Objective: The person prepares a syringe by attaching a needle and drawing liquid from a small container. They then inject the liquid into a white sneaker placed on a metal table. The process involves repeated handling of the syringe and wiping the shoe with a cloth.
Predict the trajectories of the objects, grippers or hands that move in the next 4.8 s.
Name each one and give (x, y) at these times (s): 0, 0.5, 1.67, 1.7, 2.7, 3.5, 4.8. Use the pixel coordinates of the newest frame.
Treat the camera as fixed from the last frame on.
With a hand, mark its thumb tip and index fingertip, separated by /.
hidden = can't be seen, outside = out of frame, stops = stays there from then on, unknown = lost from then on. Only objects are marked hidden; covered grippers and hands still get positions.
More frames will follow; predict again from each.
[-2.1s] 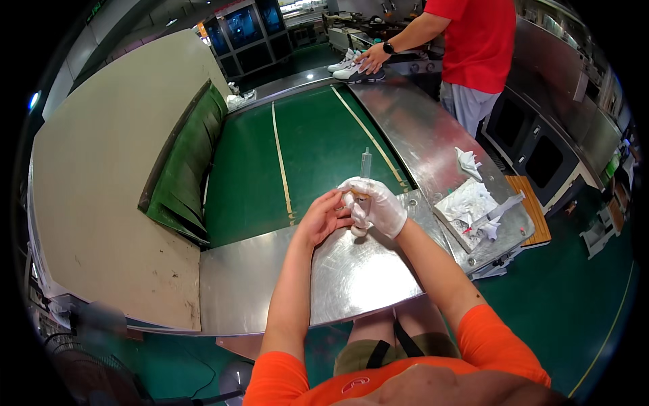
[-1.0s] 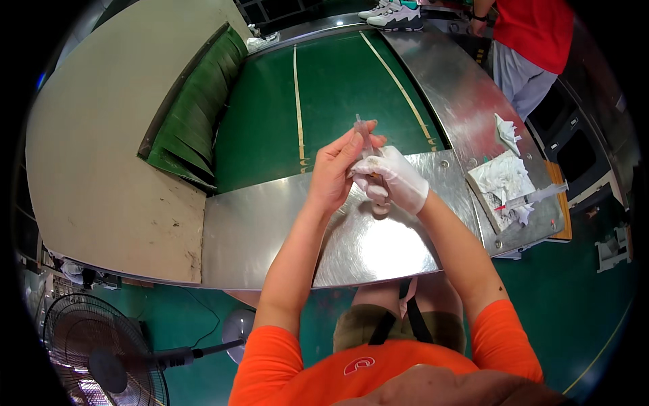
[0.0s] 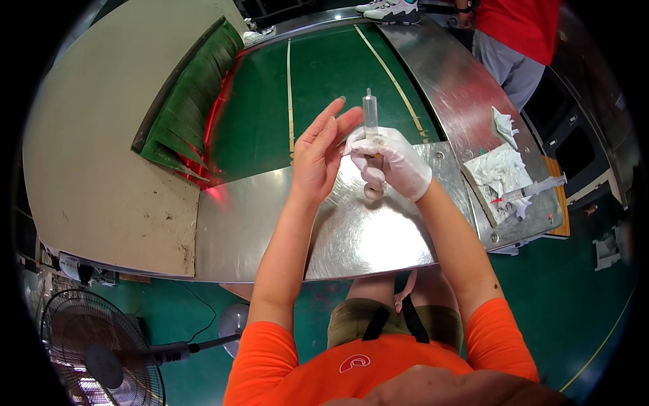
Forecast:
clear syringe with yellow finger grip: (372, 137) (364, 144) (379, 104) (379, 104) (379, 99) (375, 106) (391, 99)
left hand: (334, 120)/(344, 101) (347, 124)/(365, 113) (353, 135)/(365, 131) (355, 135)/(366, 132) (352, 138)/(361, 136) (362, 142)/(372, 141) unknown
right hand: (359, 142)/(352, 151) (351, 149)/(348, 158) (366, 122)/(365, 99) (367, 121)/(366, 98) (367, 116)/(367, 97) (366, 125)/(364, 108) (382, 115)/(379, 97)

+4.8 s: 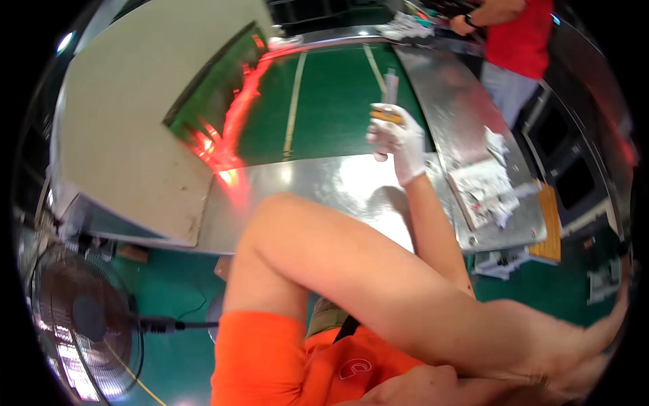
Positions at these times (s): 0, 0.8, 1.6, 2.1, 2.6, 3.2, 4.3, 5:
clear syringe with yellow finger grip: (388, 110) (380, 112) (374, 117) (371, 118) (371, 119) (370, 119) (378, 117) (378, 112)
left hand: (565, 285)/(583, 292) (347, 147)/(343, 130) (375, 173)/(375, 156) (375, 174)/(375, 157) (374, 173)/(374, 158) (376, 173)/(375, 157) (369, 167)/(367, 142) (362, 167)/(367, 158)
right hand: (380, 121)/(379, 107) (373, 124)/(373, 110) (366, 130)/(364, 118) (364, 132)/(362, 119) (364, 132)/(362, 120) (364, 132)/(362, 120) (367, 128)/(368, 109) (376, 117)/(379, 102)

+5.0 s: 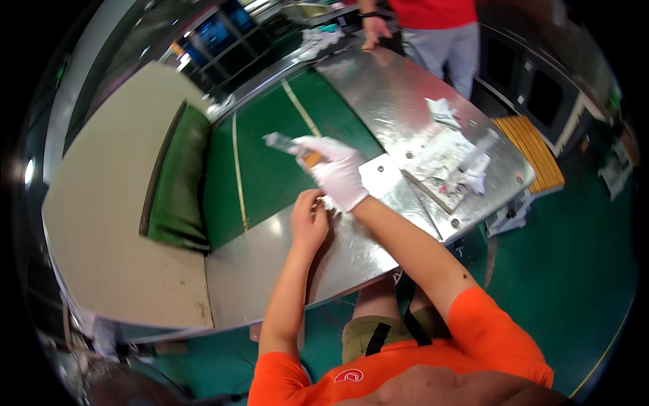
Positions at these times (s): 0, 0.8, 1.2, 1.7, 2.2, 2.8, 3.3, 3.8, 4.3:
clear syringe with yellow finger grip: (300, 151) (306, 131) (303, 133) (308, 131) (311, 132) (304, 134) (278, 195) (295, 189) (299, 190)
left hand: (320, 202)/(320, 192) (420, 144)/(426, 140) (411, 149)/(417, 142) (421, 134)/(423, 130) (417, 137)/(422, 133) (308, 190)/(310, 187) (275, 199)/(281, 193) (299, 202)/(298, 199) (305, 207)/(305, 203)
right hand: (302, 156)/(296, 142) (321, 143)/(314, 118) (315, 145)/(308, 121) (316, 147)/(312, 118) (317, 144)/(313, 118) (305, 148)/(307, 129) (283, 217)/(289, 210) (285, 176)/(301, 179) (295, 177)/(310, 186)

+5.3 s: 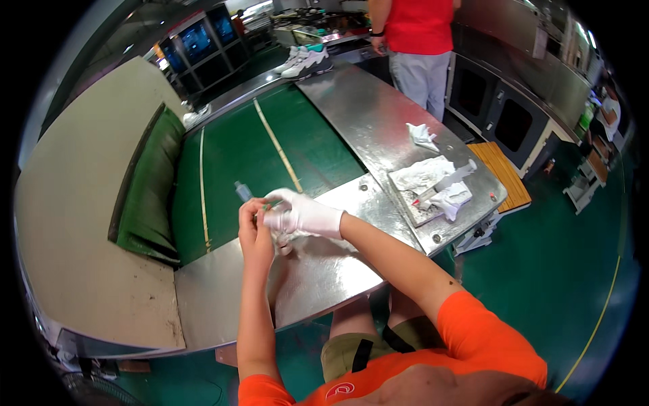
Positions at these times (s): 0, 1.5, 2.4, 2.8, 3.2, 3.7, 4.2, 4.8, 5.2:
clear syringe with yellow finger grip: (261, 213) (278, 209) (274, 208) (267, 240) (280, 255) (276, 260) (254, 264) (256, 231) (260, 220)
green-hubbed needle: hidden (242, 202) (239, 194) (258, 197) (286, 208) (282, 207) (283, 210) (227, 204) (226, 208)
left hand: (263, 209)/(267, 208) (233, 202)/(239, 200) (238, 196)/(250, 187) (257, 205)/(272, 205) (283, 215)/(297, 216) (282, 216)/(289, 212) (283, 224)/(282, 215) (227, 206)/(237, 196) (221, 205)/(237, 199)
right hand: (269, 215)/(268, 197) (282, 226)/(268, 205) (275, 227)/(268, 207) (281, 195)/(275, 179) (299, 175)/(296, 180) (288, 206)/(281, 199) (293, 205)/(293, 204) (262, 253)/(261, 225) (272, 233)/(267, 215)

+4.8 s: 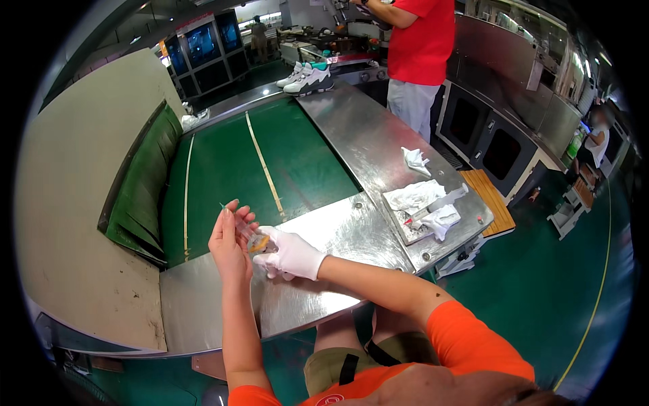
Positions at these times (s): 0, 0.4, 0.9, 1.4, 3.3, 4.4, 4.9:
clear syringe with yellow finger grip: (251, 239) (256, 228) (260, 228) (262, 231) (286, 217) (249, 229) (255, 233)
green-hubbed needle: (224, 208) (223, 213) hidden hidden hidden (262, 230) hidden
left hand: (225, 211)/(235, 202) (219, 208)/(234, 205) (221, 208)/(235, 206) (221, 213)/(238, 211) (291, 233)/(286, 229) (256, 218)/(264, 217) (205, 213)/(220, 199)
right hand: (256, 261)/(256, 234) (266, 242)/(263, 224) (272, 238)/(270, 228) (271, 246)/(268, 241) (287, 204)/(297, 215) (265, 241)/(261, 219) (260, 244)/(258, 235)

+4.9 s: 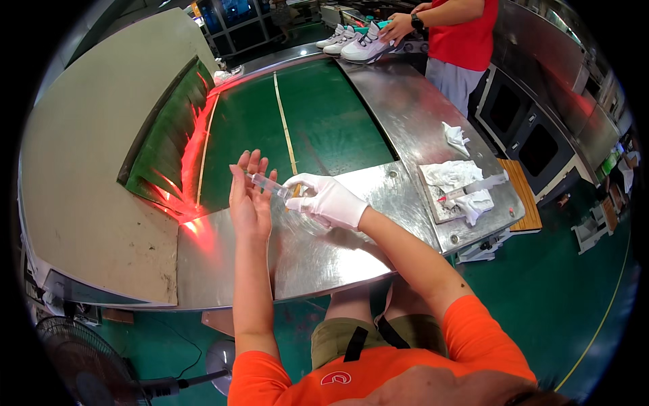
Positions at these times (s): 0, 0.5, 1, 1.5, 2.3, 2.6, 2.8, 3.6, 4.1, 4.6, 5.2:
clear syringe with yellow finger grip: (282, 191) (307, 160) (312, 156) (296, 173) (348, 134) (342, 135) (322, 144) (290, 189) (294, 190) (298, 182) (325, 145)
green-hubbed needle: hidden hidden hidden hidden (353, 209) (329, 199) (314, 193) (256, 169) (260, 171) (263, 165) (311, 102)
left hand: (231, 166)/(249, 153) (237, 167)/(252, 158) (263, 169)/(279, 163) (304, 193)/(317, 188) (362, 216)/(349, 212) (358, 218)/(351, 219) (369, 230)/(360, 231) (237, 163)/(253, 154) (243, 162)/(264, 159) (247, 159)/(270, 154) (286, 167)/(299, 161)
right hand: (287, 202)/(286, 193) (303, 180)/(307, 169) (301, 176)/(310, 170) (300, 174)/(294, 186) (328, 143)/(345, 141) (321, 149)/(337, 142) (312, 158)/(322, 155) (295, 197)/(300, 200) (295, 198)/(302, 203) (298, 195)/(310, 188) (314, 165)/(323, 149)

